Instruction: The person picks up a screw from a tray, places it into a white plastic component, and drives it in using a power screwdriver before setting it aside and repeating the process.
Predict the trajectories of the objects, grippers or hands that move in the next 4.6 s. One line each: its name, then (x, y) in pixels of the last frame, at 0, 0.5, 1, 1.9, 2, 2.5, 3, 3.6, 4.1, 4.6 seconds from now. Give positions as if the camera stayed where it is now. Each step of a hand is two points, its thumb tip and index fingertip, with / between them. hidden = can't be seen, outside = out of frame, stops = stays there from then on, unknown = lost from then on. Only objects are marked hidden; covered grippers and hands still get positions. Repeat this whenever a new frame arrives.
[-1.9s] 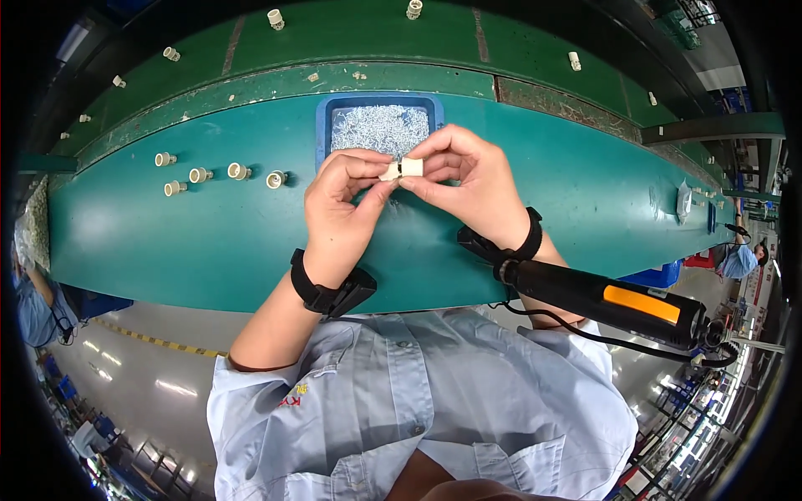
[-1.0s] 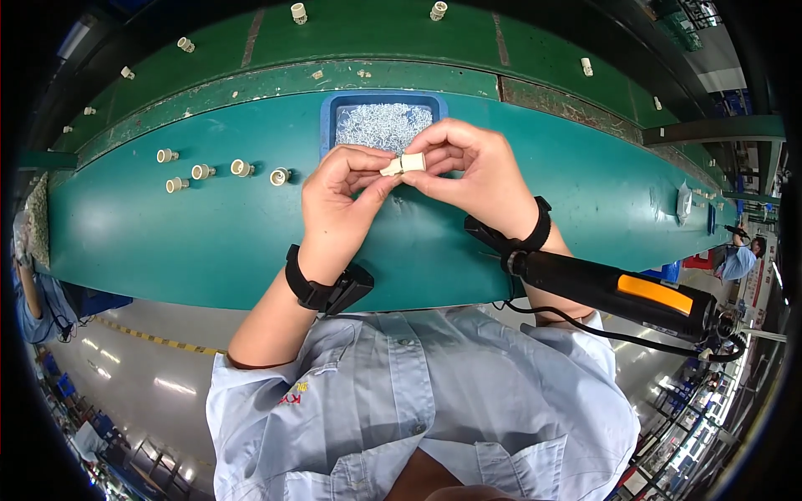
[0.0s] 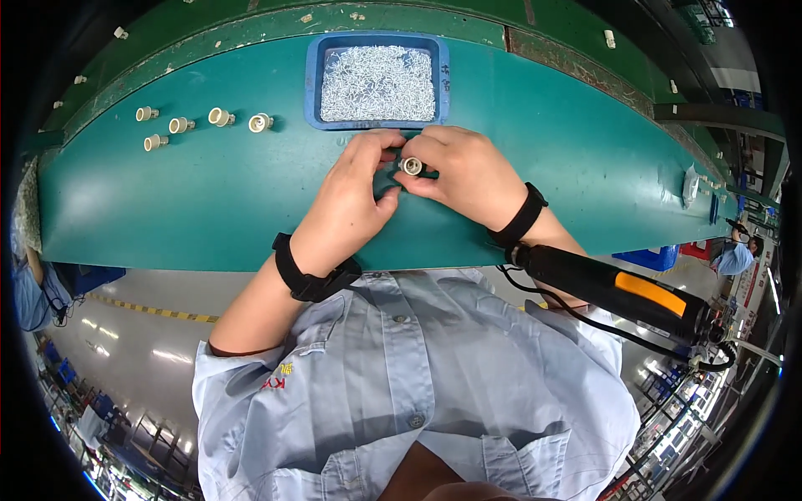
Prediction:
black and orange power screwdriver: (620, 292) (620, 292) (661, 255) (648, 237) (638, 220) stops
white plastic socket: (411, 165) (388, 173) stops
white plastic socket: hidden hidden hidden (225, 174) (185, 191) (181, 169) (186, 160) stops
white plastic socket: outside outside outside outside outside outside outside (218, 193) (210, 171) (195, 238)
left hand: (391, 184)/(400, 145) (369, 171)/(376, 132) outside (238, 182)/(229, 157) (191, 195)/(181, 180) (189, 167)/(179, 160) (199, 169)/(183, 150) (190, 207)/(172, 195) (175, 215)/(159, 204) (154, 193)/(128, 168)
right hand: (408, 178)/(413, 159) (409, 179)/(415, 151) (655, 309)/(682, 221) (715, 289)/(679, 203) (704, 123)/(634, 67) outside outside (234, 196)/(223, 189) (230, 170)/(218, 162) (219, 162)/(195, 132)

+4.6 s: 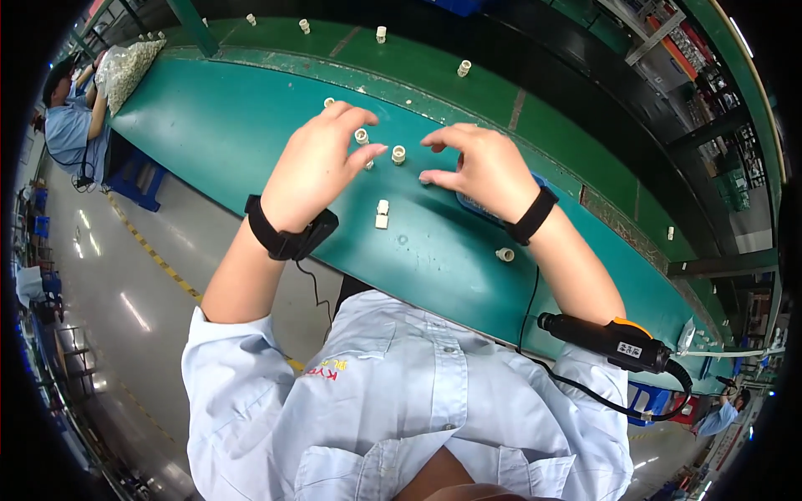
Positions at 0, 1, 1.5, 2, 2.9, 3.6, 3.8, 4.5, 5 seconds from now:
black and orange power screwdriver: (610, 342) (624, 336) (613, 323) (631, 268) (630, 259) (697, 339) (693, 321) (674, 287) hidden
white plastic socket: (382, 214) (390, 198) (398, 183) (394, 177) (382, 160) stops
white plastic socket: (464, 68) (464, 68) (464, 68) (464, 68) (464, 68) (504, 98) (489, 109) (419, 164) (351, 224)
left hand: (372, 159)/(371, 124) (407, 209)/(398, 193) (405, 186)/(401, 184) (397, 178)/(399, 174) (406, 140)/(408, 101) (507, 96)/(507, 88) (497, 88)/(494, 91) (361, 224)/(354, 209) (372, 206)/(371, 195)
right hand: (434, 180)/(433, 150) (686, 350)/(680, 341) (653, 352)/(649, 334) (642, 315)/(655, 272) (660, 288)/(650, 219) (711, 368)/(758, 310) (717, 343)/(749, 293) (707, 315)/(744, 256) unknown

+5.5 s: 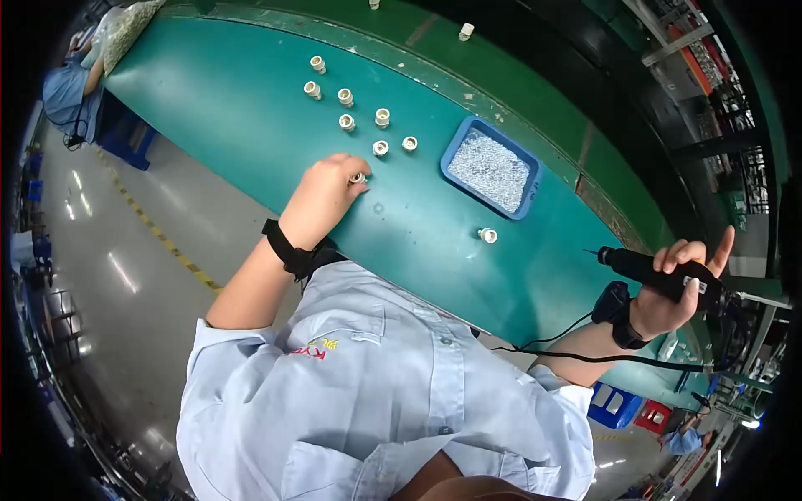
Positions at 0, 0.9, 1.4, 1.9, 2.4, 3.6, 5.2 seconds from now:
black and orange power screwdriver: (664, 277) (683, 337) (676, 301) (679, 296) (665, 270) (653, 270) (653, 265)
white plastic socket: (358, 179) (350, 161) stops
white plastic socket: (466, 31) (466, 31) (488, 46) (423, 32) (320, 27) (283, 96) (283, 96)
white plastic socket: (410, 144) (410, 144) (410, 144) (410, 144) (410, 144) (414, 172) (417, 179)
left hand: (361, 189)/(362, 174) (366, 173)/(361, 137) (491, 45)/(493, 25) (492, 47)/(492, 50) (326, 41)/(326, 26) (404, 195)/(413, 169) (420, 181)/(419, 168)
right hand: (695, 278)/(723, 223) (702, 379)/(727, 337) (696, 308)/(726, 273) (698, 281)/(725, 249) (682, 266)/(710, 225) (683, 276)/(704, 231) (675, 258)/(705, 221)

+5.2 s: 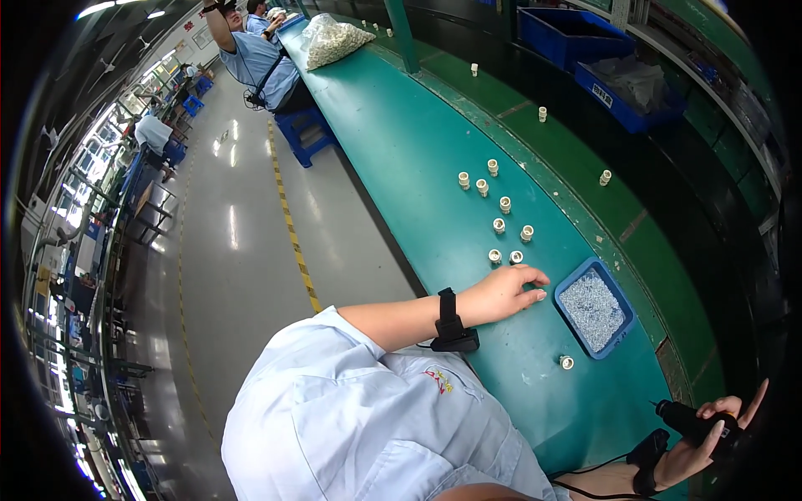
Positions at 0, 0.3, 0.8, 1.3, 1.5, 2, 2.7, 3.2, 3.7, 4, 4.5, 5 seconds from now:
black and orange power screwdriver: (699, 427) (705, 442) hidden (700, 468) (701, 454) (693, 423) (671, 426) (660, 432) (662, 423) (660, 428) (663, 423) (663, 432)
white plastic socket: (516, 257) (516, 257) (516, 257) (516, 257) (516, 257) (516, 257) (516, 257) (513, 275) (510, 290) (517, 287) (526, 271) hidden
white plastic socket: (605, 178) (605, 178) (605, 178) (619, 191) (623, 195) (473, 222) stops
left hand: (541, 296)/(545, 287) (549, 298)/(556, 269) (611, 182)/(621, 168) (622, 194)/(626, 190) (611, 205)/(611, 197) (473, 229)/(475, 217) (476, 253)/(489, 228) (497, 297)/(516, 278) (508, 295)/(515, 285) (520, 294)/(522, 281) (527, 274)/(528, 271) (523, 264)/(530, 260)

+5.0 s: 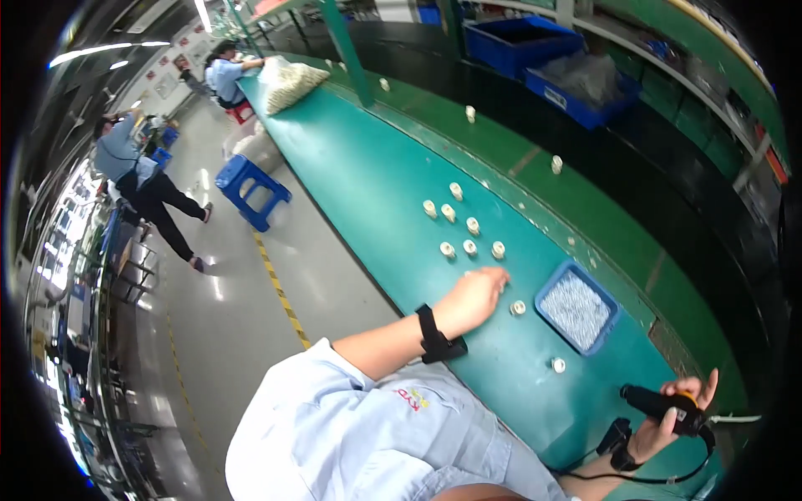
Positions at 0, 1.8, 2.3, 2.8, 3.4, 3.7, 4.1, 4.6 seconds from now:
black and orange power screwdriver: (667, 410) (617, 379) (613, 377) (612, 370) (610, 360) (611, 357) (609, 358) (638, 399)
left hand: (498, 280)/(505, 275) (556, 371)/(562, 361) (555, 372)/(564, 362) (554, 372)/(564, 362) (555, 371)/(563, 362) (555, 371)/(563, 363) (555, 372)/(562, 363) (555, 372)/(569, 362)
right hand: (671, 406)/(713, 365) (621, 391)/(632, 362) (617, 392)/(628, 362) (616, 388)/(626, 355) (614, 363)/(620, 340) (614, 354)/(617, 334) (617, 359)/(616, 339) (659, 420)/(678, 379)

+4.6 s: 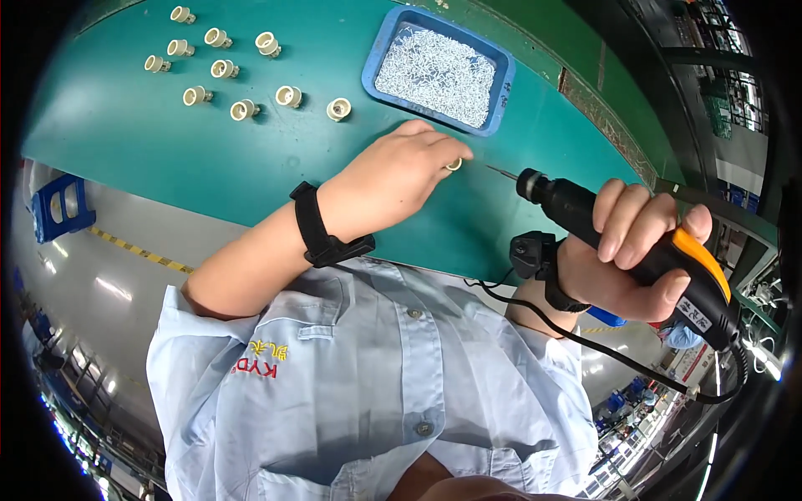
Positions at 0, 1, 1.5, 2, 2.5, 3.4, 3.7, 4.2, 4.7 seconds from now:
black and orange power screwdriver: (633, 244) (641, 251) (642, 289) (629, 292) (634, 270) (607, 211) (606, 205) (681, 252) (675, 238)
white plastic socket: (452, 163) (461, 162) (461, 162) (461, 162) (461, 162) (460, 166) (459, 165) (509, 43) outside
left hand: (448, 177)/(464, 157) (459, 75)/(465, 66) (469, 180)/(476, 167) (462, 211)/(466, 200) (467, 183)/(466, 164) (452, 179)/(464, 159) (452, 177)/(461, 158) (534, 69)/(538, 50) outside
right hand: (683, 301)/(696, 220) (649, 255)/(661, 205) (680, 352)/(699, 282) (657, 366)/(673, 291) (663, 317)/(662, 235) (610, 206)/(594, 156) (586, 187)/(574, 146) (711, 280)/(715, 232) (680, 221)/(679, 201)

